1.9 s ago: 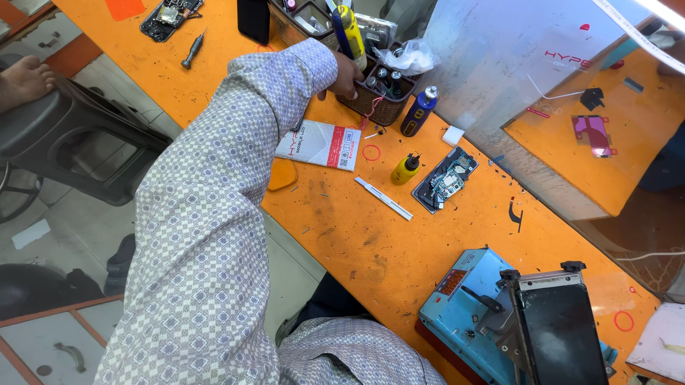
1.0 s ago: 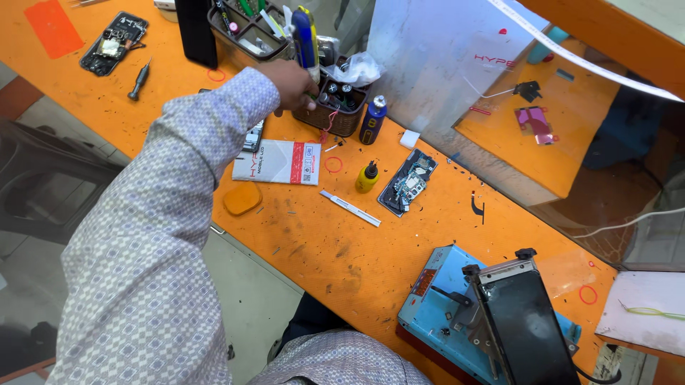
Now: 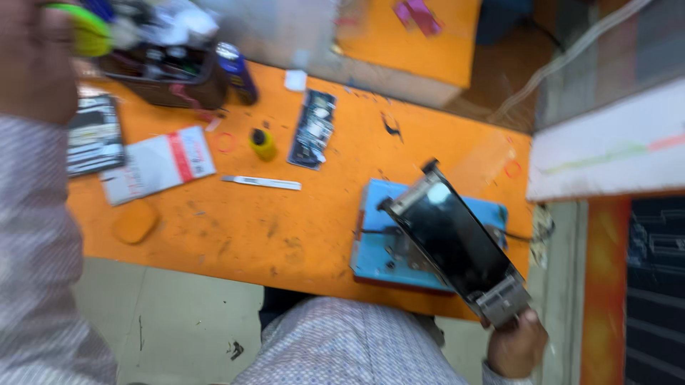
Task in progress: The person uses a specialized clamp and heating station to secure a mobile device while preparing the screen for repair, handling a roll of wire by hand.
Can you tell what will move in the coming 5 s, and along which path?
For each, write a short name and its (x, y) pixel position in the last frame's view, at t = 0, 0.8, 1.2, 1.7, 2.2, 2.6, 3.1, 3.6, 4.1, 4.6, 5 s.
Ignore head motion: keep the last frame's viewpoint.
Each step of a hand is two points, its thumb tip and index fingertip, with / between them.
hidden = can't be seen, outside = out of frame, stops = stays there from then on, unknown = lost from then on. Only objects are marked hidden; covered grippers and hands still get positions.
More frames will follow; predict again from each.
green and yellow wire spool: (84, 30) (362, 326) (366, 338) (374, 356) (384, 380) (390, 380) (373, 296) (358, 196) (431, 341) (410, 223) (412, 173)
left hand: (70, 42)/(83, 37) (380, 302)/(371, 317) (416, 349)/(410, 365) outside outside outside/(398, 384) (390, 309)/(402, 280) (392, 217)/(395, 214) (472, 361)/(478, 356) (430, 244)/(429, 232) (434, 193)/(423, 179)
right hand: (537, 306)/(496, 294) (480, 370)/(450, 375) (474, 383)/(444, 383) outside outside outside (549, 362)/(534, 353) (684, 299)/(679, 296) outside/(502, 380) (583, 251)/(562, 250) (504, 230)/(503, 222)

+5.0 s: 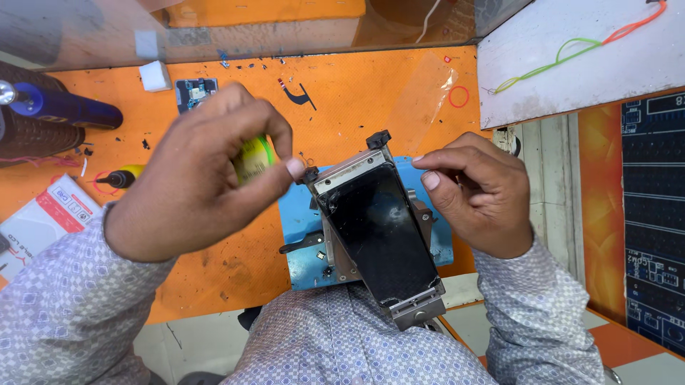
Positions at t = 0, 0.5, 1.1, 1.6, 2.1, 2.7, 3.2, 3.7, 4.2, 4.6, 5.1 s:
green and yellow wire spool: (253, 159) (247, 148) (241, 170) (240, 168) (239, 158) (239, 150) (239, 146) (250, 149) (240, 152) (245, 156) (240, 152)
left hand: (295, 173)/(275, 159) (282, 149)/(275, 142) (276, 170)/(274, 162) (279, 169)/(274, 163) (277, 159)/(273, 152) (277, 156)/(274, 148) (276, 148)/(272, 142) (286, 155)/(286, 137) (274, 157)/(271, 147) (275, 166)/(280, 145) (271, 161)/(274, 143)
right hand: (424, 173)/(421, 163) (422, 172)/(413, 163) (420, 171)/(412, 161) (419, 177)/(412, 167) (419, 180)/(410, 169) (416, 197)/(409, 181) (417, 196)/(410, 181) (426, 208)/(416, 191) (420, 199)/(413, 184) (427, 212)/(417, 195) (423, 213)/(415, 195)

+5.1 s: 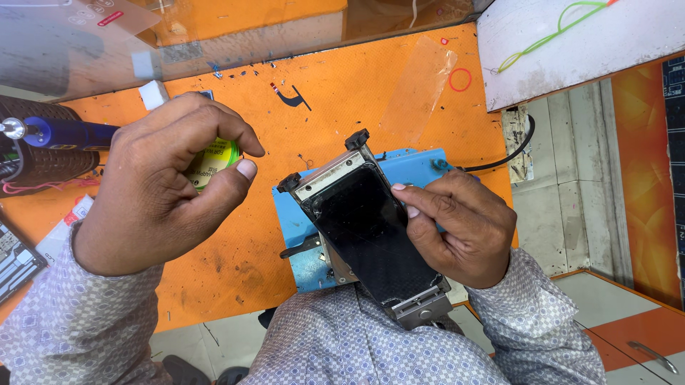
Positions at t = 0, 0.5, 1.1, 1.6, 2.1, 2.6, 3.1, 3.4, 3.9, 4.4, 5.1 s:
green and yellow wire spool: (213, 161) (222, 166) (241, 170) (245, 165) (253, 157) (279, 140) (283, 147) (284, 147) (284, 147) (277, 191) (272, 205)
left hand: (247, 167)/(247, 149) (252, 174)/(256, 152) (276, 186)/(276, 154) (275, 172)/(280, 148) (296, 162)/(279, 146) (312, 145)/(290, 143) (317, 154)/(291, 146) (316, 152)/(292, 146) (314, 153)/(290, 149) (311, 193)/(283, 182) (287, 223)/(277, 219)
right hand: (415, 205)/(402, 187) (423, 213)/(408, 196) (435, 231)/(425, 211) (559, 218)/(569, 221) (444, 199)/(459, 179) (570, 191)/(569, 188) (414, 161)/(408, 162) (397, 157)/(391, 158) (400, 156)/(393, 155) (398, 151)/(384, 149) (398, 150)/(390, 148)

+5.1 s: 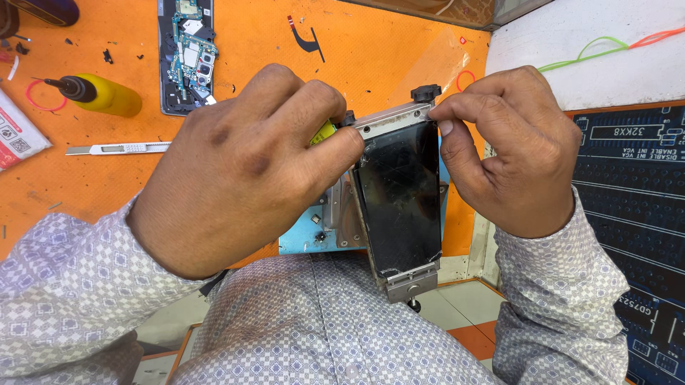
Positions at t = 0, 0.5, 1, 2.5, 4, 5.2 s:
green and yellow wire spool: (321, 133) (317, 131) (329, 56) (310, 118) (302, 140) (297, 146)
left hand: (330, 158)/(325, 149) (340, 161)/(327, 146) (355, 89)/(330, 89) (336, 160)/(329, 137) (338, 163)/(321, 144) (341, 164)/(317, 146)

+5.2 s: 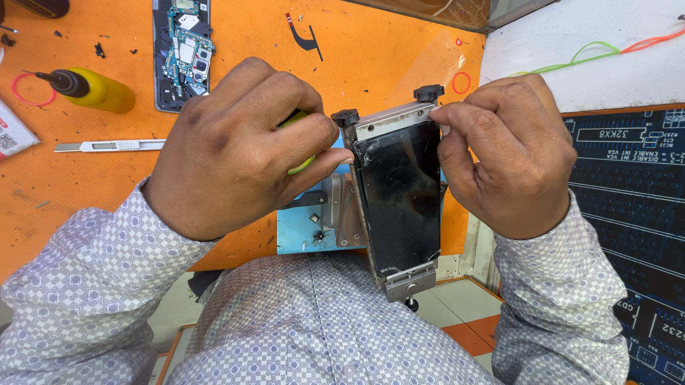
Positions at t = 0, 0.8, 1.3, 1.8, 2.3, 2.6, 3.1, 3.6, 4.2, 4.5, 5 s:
green and yellow wire spool: (296, 141) (286, 152) (280, 155) (267, 153) (246, 154) (239, 155) (237, 155) (252, 147) (258, 149) (249, 149) (250, 148)
left hand: (340, 160)/(316, 141) (333, 162)/(309, 144) (328, 161)/(302, 145) (316, 162)/(293, 143) (291, 158)/(275, 133) (283, 163)/(273, 130) (272, 167)/(278, 133) (287, 159)/(288, 121) (286, 159)/(289, 124) (276, 160)/(285, 127) (275, 161)/(287, 125)
right hand: (455, 118)/(448, 110) (452, 114)/(450, 111) (495, 119)/(501, 117) (447, 204)/(450, 195) (440, 166)/(433, 163) (540, 160)/(525, 174) (459, 124)/(460, 130) (445, 126)/(456, 146) (448, 131)/(461, 154) (446, 134)/(459, 154) (447, 137)/(461, 159)

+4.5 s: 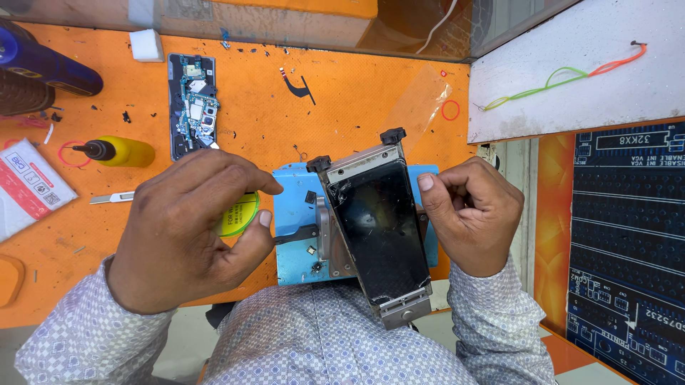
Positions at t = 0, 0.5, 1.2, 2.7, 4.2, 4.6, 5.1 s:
green and yellow wire spool: (237, 212) (237, 211) (232, 212) (239, 205) (242, 193) (251, 207) (247, 197)
left hand: (262, 218)/(267, 190) (261, 219)/(268, 188) (254, 221)/(266, 188) (262, 208)/(273, 181) (279, 175)/(262, 175) (284, 196)/(277, 186) (283, 177)/(269, 177)
right hand: (425, 173)/(441, 190) (427, 175)/(444, 194) (434, 177)/(451, 198) (434, 189)/(449, 214) (429, 217)/(428, 206) (445, 212)/(443, 202) (435, 220)/(435, 209)

